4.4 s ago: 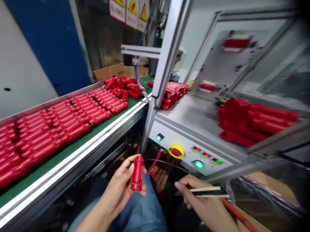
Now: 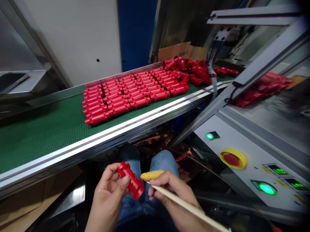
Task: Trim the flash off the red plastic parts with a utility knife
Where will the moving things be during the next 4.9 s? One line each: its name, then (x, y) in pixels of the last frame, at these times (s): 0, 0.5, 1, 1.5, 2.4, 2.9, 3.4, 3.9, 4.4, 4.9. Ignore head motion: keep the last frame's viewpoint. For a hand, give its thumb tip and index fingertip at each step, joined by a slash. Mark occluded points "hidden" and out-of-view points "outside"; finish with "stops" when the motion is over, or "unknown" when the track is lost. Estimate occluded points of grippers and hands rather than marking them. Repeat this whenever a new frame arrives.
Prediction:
red plastic part: (131, 180) (130, 181) (135, 186) (135, 186) (134, 186) (138, 192) (138, 193) (135, 190) stops
cream utility knife: (186, 206) (184, 178) (171, 210) (165, 213) (183, 210) (187, 203) (185, 200) (182, 211) (173, 214) (192, 197)
left hand: (129, 173)/(124, 167) (128, 178)/(123, 167) (134, 186)/(129, 182) (135, 187)/(131, 183) (134, 187)/(128, 182) (138, 188)/(132, 182) (139, 189)/(133, 183) (135, 187)/(130, 182) (137, 188)/(130, 182) (133, 187)/(127, 181)
right hand: (156, 192)/(153, 189) (165, 178)/(160, 177) (150, 197)/(145, 189) (149, 200)/(142, 191) (154, 196)/(150, 190) (151, 190)/(147, 186) (150, 186)/(146, 187) (150, 197)/(149, 189) (148, 201)/(145, 189) (162, 192)/(155, 185)

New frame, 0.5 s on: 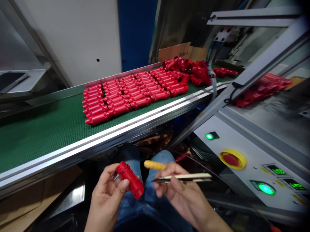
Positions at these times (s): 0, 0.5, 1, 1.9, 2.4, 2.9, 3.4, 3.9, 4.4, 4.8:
red plastic part: (130, 180) (135, 186) (135, 185) (134, 186) (138, 192) (138, 193) (135, 190) (136, 190) stops
cream utility knife: (184, 178) (171, 210) (165, 213) (183, 210) (187, 203) (185, 199) (182, 211) (173, 214) (192, 197) (174, 214)
left hand: (128, 178)/(123, 167) (134, 186)/(129, 182) (135, 186)/(131, 183) (134, 187)/(128, 182) (139, 188)/(132, 182) (139, 189)/(133, 183) (136, 187)/(130, 182) (138, 187)/(130, 182) (134, 187)/(127, 181) (132, 189)/(129, 180)
right hand: (165, 178)/(160, 177) (150, 197)/(146, 189) (149, 200)/(142, 191) (154, 196)/(151, 189) (151, 190)/(148, 186) (150, 186)/(146, 186) (150, 197)/(149, 189) (148, 201)/(145, 189) (163, 192)/(155, 185) (153, 208)/(146, 193)

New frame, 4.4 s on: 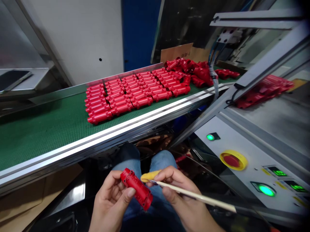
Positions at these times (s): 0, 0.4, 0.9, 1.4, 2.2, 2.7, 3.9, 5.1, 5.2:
cream utility knife: (194, 195) (176, 212) (169, 215) (199, 194) (191, 211) (196, 214) (165, 218) (178, 214) (179, 215)
left hand: (136, 185)/(129, 179) (135, 187)/(131, 178) (135, 188)/(131, 178) (134, 187)/(130, 177) (140, 189)/(134, 181) (138, 192)/(133, 183) (139, 189)/(131, 186) (135, 190)/(130, 187) (136, 189)/(129, 186)
right hand: (165, 190)/(157, 183) (155, 205)/(148, 191) (151, 208)/(143, 193) (166, 182)/(160, 174) (154, 190)/(149, 185) (155, 193)/(151, 190) (151, 202)/(144, 192) (153, 198)/(148, 189) (154, 199)/(149, 190)

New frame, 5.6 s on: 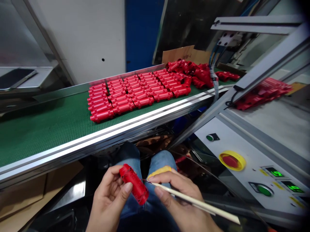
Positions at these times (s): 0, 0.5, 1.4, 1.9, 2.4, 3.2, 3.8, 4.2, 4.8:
red plastic part: (134, 184) (132, 198) (131, 200) (131, 200) (140, 188) (142, 189) (137, 189) (141, 173) (140, 183)
cream utility knife: (194, 201) (183, 174) (175, 174) (179, 174) (174, 172) (156, 159) (173, 152) (180, 161) (181, 211)
left hand: (133, 178)/(128, 168) (139, 179)/(144, 177) (140, 182)/(145, 180) (140, 181)/(144, 180) (138, 178)/(134, 170) (142, 181)/(139, 173) (136, 173)/(139, 166) (132, 175)/(133, 166) (137, 181)/(137, 175)
right hand: (156, 189)/(151, 184) (152, 190)/(148, 188) (150, 193)/(147, 193) (154, 192)/(149, 193) (146, 179)/(143, 178) (147, 180)/(147, 180) (156, 170)/(154, 168) (157, 166)/(161, 175) (152, 195)/(147, 188)

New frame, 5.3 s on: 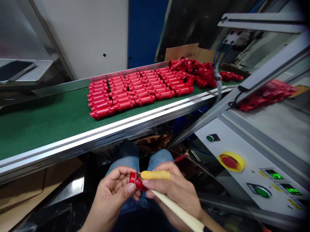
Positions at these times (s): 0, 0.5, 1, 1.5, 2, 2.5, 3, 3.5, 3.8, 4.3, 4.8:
red plastic part: (139, 182) (140, 183) (140, 184) (137, 185) (141, 186) (140, 187) (140, 187) (141, 187) (141, 187) (138, 185) (146, 189)
cream utility knife: (177, 210) (179, 211) (179, 212) (161, 213) (182, 210) (179, 211) (179, 210) (187, 207) (179, 208) (165, 211) (194, 197)
right hand: (150, 193)/(144, 186) (154, 192)/(149, 187) (151, 194)/(147, 189) (150, 196)/(141, 189) (152, 197)/(149, 187) (151, 196)/(146, 188) (151, 197)/(148, 190) (150, 193)/(149, 185) (151, 196)/(148, 189) (149, 191)/(144, 189) (156, 183)/(154, 179)

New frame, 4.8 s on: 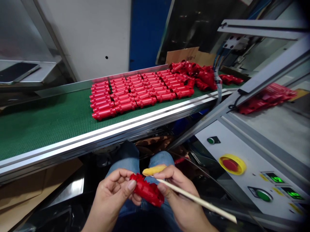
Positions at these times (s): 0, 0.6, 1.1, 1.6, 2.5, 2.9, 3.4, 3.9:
red plastic part: (147, 190) (150, 197) (150, 195) (148, 194) (150, 199) (148, 200) (147, 200) (137, 178)
cream utility knife: (195, 198) (195, 185) (207, 205) (199, 206) (198, 198) (178, 178) (178, 178) (180, 176)
left hand: (137, 178)/(136, 179) (136, 182)/(139, 182) (137, 185)/(139, 182) (136, 187)/(139, 181) (137, 179)/(139, 182) (133, 182)/(139, 184) (132, 183)/(138, 183) (128, 183)/(124, 168)
right hand: (158, 184)/(156, 181) (180, 184)/(175, 180) (169, 198)/(164, 190) (160, 199)/(156, 191) (162, 192)/(154, 184) (166, 176)/(160, 177) (170, 179)/(162, 180) (157, 172)/(155, 179)

